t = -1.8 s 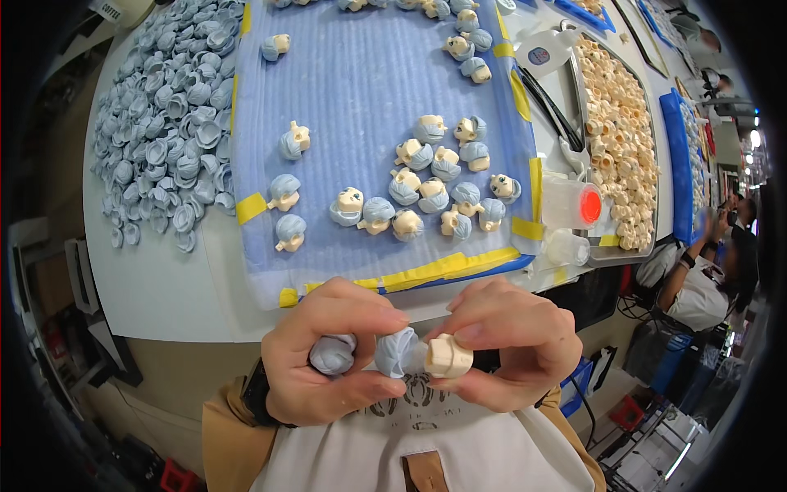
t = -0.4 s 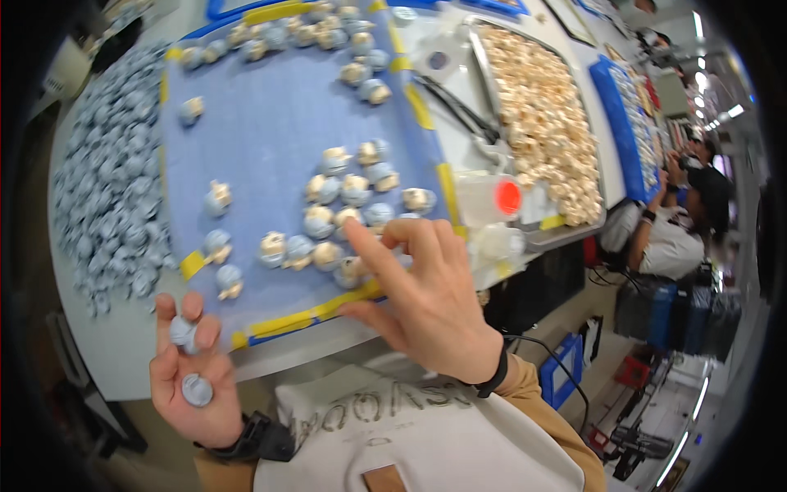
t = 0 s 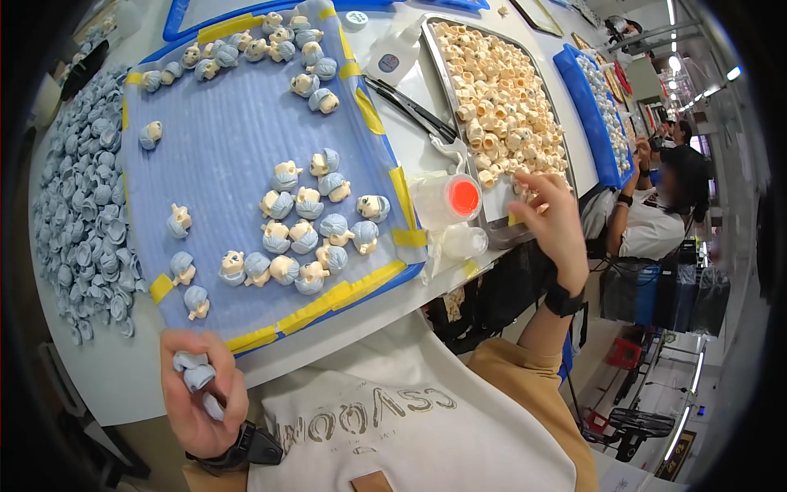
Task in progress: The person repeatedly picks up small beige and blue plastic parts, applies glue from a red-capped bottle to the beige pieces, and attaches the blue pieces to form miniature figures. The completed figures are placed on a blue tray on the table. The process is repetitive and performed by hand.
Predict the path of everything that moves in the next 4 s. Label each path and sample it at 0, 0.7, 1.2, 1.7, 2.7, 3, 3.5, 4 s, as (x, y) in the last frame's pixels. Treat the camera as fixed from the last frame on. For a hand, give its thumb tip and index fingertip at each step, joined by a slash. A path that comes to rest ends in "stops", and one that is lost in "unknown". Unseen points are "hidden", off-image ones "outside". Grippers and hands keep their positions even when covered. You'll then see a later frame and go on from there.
beige doll head piece: (521, 192) (494, 245) (448, 321) (501, 269) (487, 191) (490, 186) (482, 183) (479, 175)
light blue hair piece: (197, 375) (275, 404) (271, 380) (273, 374) (270, 361) stops
left hand: (155, 372)/(198, 352) (310, 427)/(310, 384) (270, 391)/(306, 369) (280, 385)/(303, 363) (276, 369)/(279, 354) stops
right hand: (520, 201)/(524, 180) (335, 413)/(317, 395) (445, 325)/(454, 307) (499, 278)/(502, 252) (490, 204)/(498, 184) (494, 197)/(499, 173) (492, 192)/(490, 169) (493, 186)/(493, 175)

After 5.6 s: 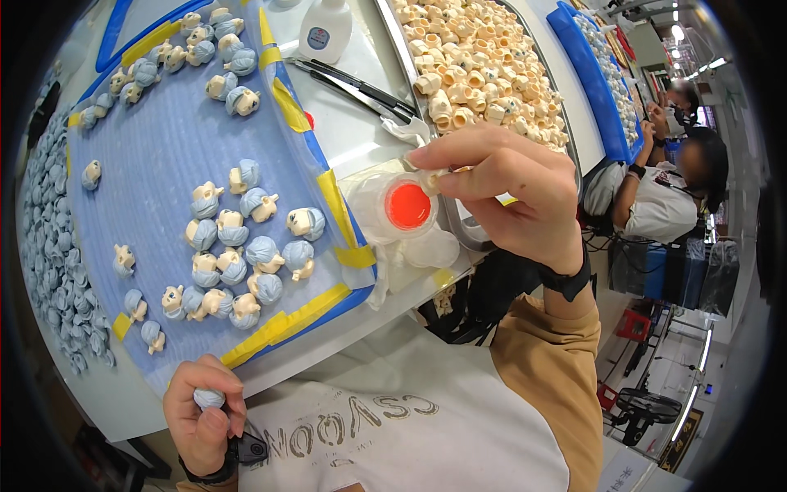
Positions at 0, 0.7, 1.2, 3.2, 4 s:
beige doll head piece: (434, 180) (436, 180) (435, 180) (492, 222) (249, 435)
light blue hair piece: hidden (208, 396) hidden (213, 402) (256, 374)
right hand: (457, 176)/(452, 186) (457, 192)/(439, 173) (455, 183)/(438, 159) (478, 243)/(497, 205) (281, 429)/(250, 414)

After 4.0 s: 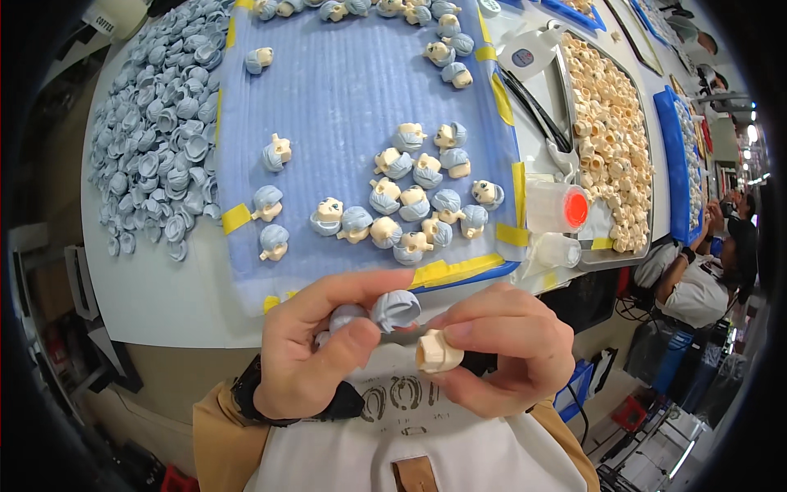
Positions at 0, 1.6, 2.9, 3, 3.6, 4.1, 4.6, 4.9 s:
beige doll head piece: (439, 352) (356, 231) stops
light blue hair piece: (395, 310) (359, 245) stops
beige doll head piece: hidden (616, 238) (398, 353) (392, 352) hidden hidden (595, 196) (585, 207)
light blue hair piece: (346, 320) (331, 328) (367, 335) (359, 336) (381, 369) (402, 342) (417, 328) (424, 320)
light blue hair piece: (323, 341) (326, 360) (346, 356) (342, 355) (362, 377) (379, 356) (397, 337) (404, 329)
left hand: (364, 330)/(388, 278) (285, 339)/(345, 296) (387, 381)/(397, 324) (387, 384)/(391, 329) (408, 409)/(415, 364) (428, 369)/(418, 332) (446, 347)/(434, 314) (452, 339)/(439, 307)
right hand: (427, 364)/(448, 330) (618, 241)/(628, 230) (407, 361)/(416, 350) (412, 358)/(407, 354) (440, 399)/(421, 381) (536, 343)/(546, 337) (598, 205)/(611, 198) (592, 216)/(606, 210)

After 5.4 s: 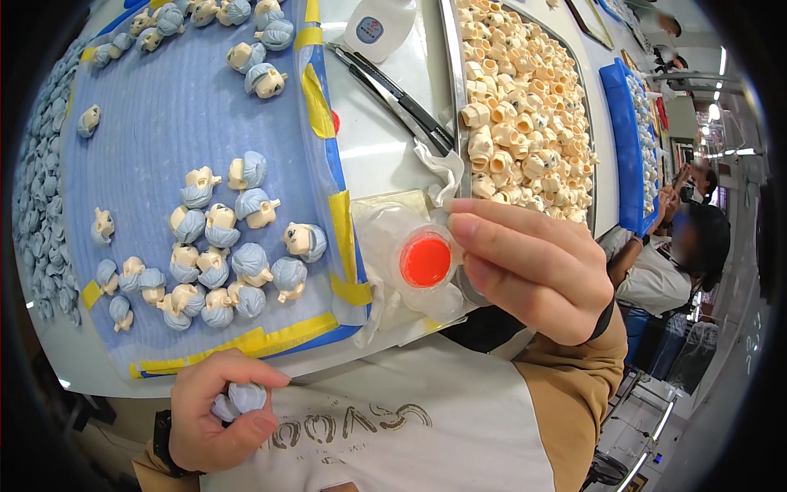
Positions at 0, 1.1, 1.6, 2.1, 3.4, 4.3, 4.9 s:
beige doll head piece: (457, 248) (471, 262) (476, 267) (392, 444) (239, 436) (192, 326) (192, 326)
light blue hair piece: (247, 396) (250, 395) (244, 391) (249, 413) (235, 442) (201, 334) (201, 334)
light blue hair piece: (225, 407) (226, 408) (214, 418) (201, 428) hidden (151, 437) (229, 435)
left hand: (273, 414)/(270, 377) (276, 416)/(275, 379) (237, 399)/(265, 365) (249, 446)/(249, 384) (255, 470)/(201, 437) (142, 467)/(186, 432) (216, 453)/(231, 413)
right hand: (475, 260)/(489, 254) (468, 280)/(486, 245) (489, 249)/(484, 273) (378, 469)/(373, 436) (238, 486)/(204, 426) (280, 389)/(266, 364) (363, 434)/(354, 433)

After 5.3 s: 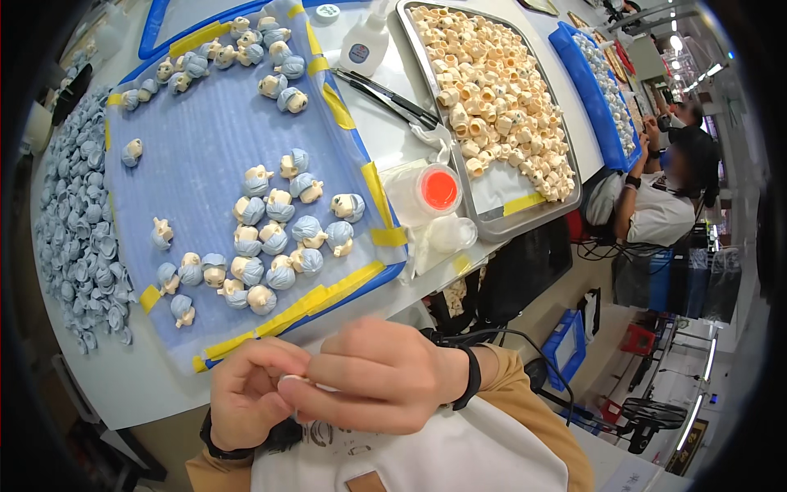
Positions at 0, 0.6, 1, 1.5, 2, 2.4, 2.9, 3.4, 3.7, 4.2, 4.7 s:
beige doll head piece: (291, 384) (361, 385) (473, 164) (452, 161) (458, 165) (457, 165) (452, 164) (436, 159) (427, 157) (440, 148) (478, 183)
light blue hair piece: (300, 383) (299, 374) (272, 367) (266, 363) (264, 363) (262, 360) (261, 360) (262, 361) (252, 372) (213, 388) (221, 391)
left hand: (280, 403)/(290, 366) (292, 403)/(300, 363) (265, 380)/(272, 351) (253, 372)/(264, 347) (251, 376)/(262, 344) (251, 373)/(263, 342) (249, 373)/(261, 341) (247, 372)/(262, 344) (236, 381)/(252, 353) (196, 399)/(210, 367) (204, 403)/(218, 373)
right hand: (319, 398)/(303, 377) (386, 372)/(373, 351) (486, 165)/(468, 146) (467, 167)/(446, 151) (472, 167)/(453, 148) (469, 171)/(463, 151) (453, 163)/(483, 152) (444, 158)/(488, 154) (434, 156)/(486, 153) (449, 142)/(500, 135) (489, 198)/(491, 166)

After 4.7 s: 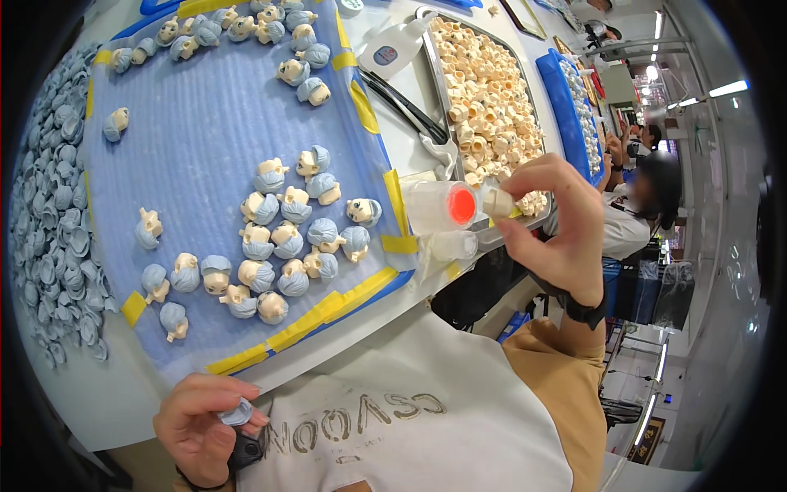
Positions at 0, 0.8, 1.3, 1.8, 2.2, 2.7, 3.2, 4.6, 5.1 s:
beige doll head piece: (498, 203) (494, 206) (479, 206) (468, 205) (467, 203) (475, 203) (480, 208) (316, 390) (354, 276)
light blue hair piece: (235, 412) (239, 409) (249, 413) (247, 407) (252, 408) (251, 408) (248, 400) (314, 407) (342, 273)
left hand: (222, 430)/(225, 391) (227, 427)/(229, 389) (241, 431)/(238, 393) (243, 430)/(224, 384) (254, 432)/(232, 383) (258, 427)/(231, 392) (247, 426)/(212, 375) (317, 426)/(298, 432) unknown
right hand: (505, 217)/(513, 190) (504, 216)/(506, 198) (488, 212)/(496, 195) (481, 215)/(487, 200) (480, 215)/(487, 200) (487, 215)/(496, 198) (487, 228)/(501, 211) (314, 434)/(296, 390) (361, 297)/(362, 242)

